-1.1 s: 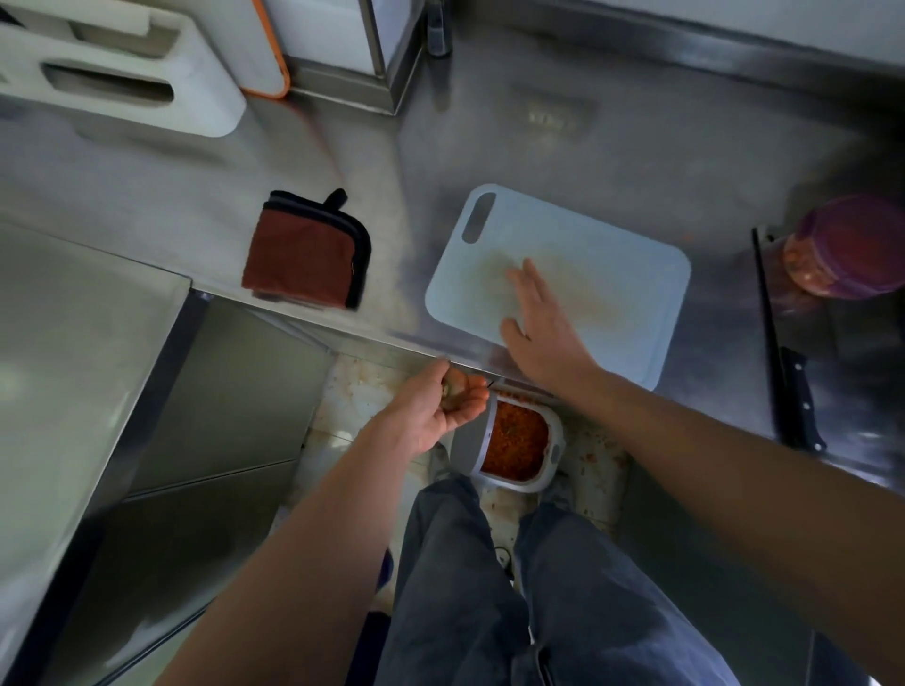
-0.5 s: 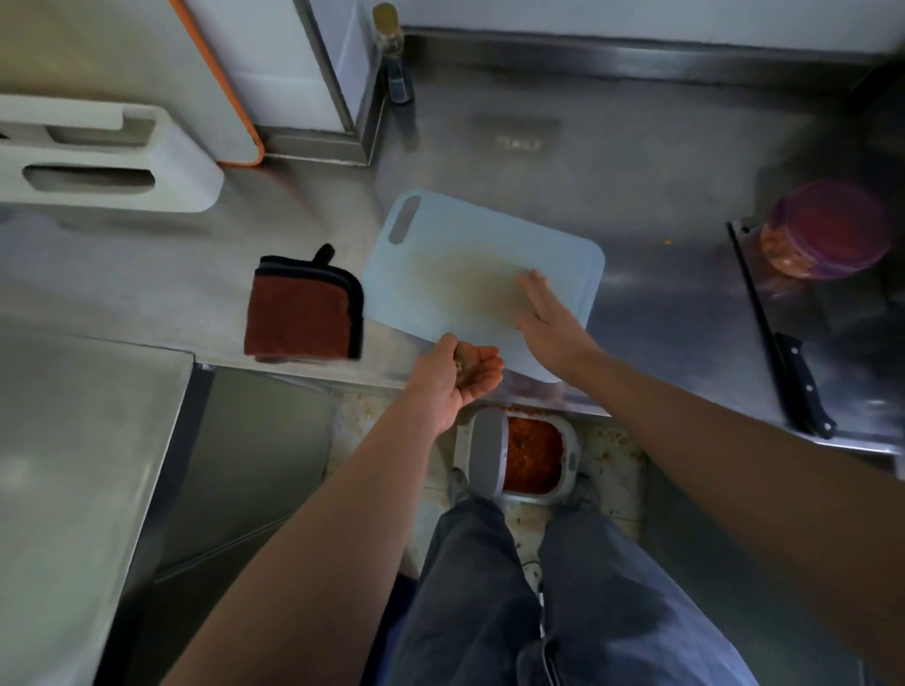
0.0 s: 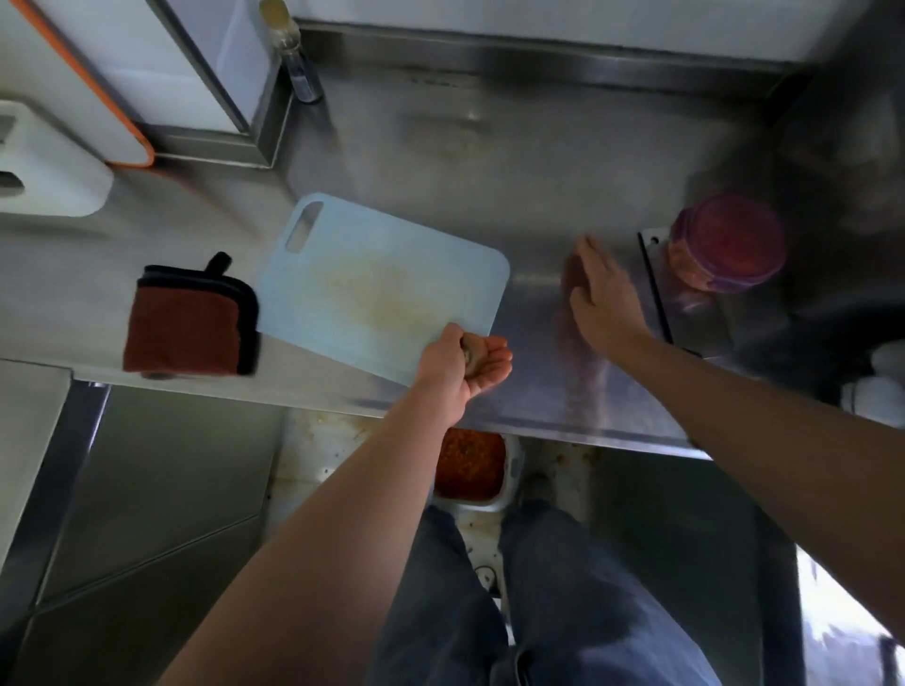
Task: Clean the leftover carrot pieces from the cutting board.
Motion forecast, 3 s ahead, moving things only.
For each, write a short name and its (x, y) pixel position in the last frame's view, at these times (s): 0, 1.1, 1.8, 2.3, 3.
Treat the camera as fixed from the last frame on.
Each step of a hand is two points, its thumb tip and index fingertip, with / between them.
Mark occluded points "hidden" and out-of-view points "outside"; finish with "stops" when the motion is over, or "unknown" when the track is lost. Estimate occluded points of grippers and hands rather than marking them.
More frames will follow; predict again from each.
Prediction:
handful of carrot scraps: (471, 354) (498, 469) (503, 454) (495, 449) (486, 454)
left hand: (467, 347)/(486, 356) (499, 449)/(525, 475) (494, 434)/(525, 443) (487, 429)/(516, 436) (482, 434)/(506, 446)
right hand: (581, 290)/(582, 242) (556, 394)/(557, 340) (554, 437)/(519, 404) (552, 433)/(525, 403) (553, 434)/(521, 421)

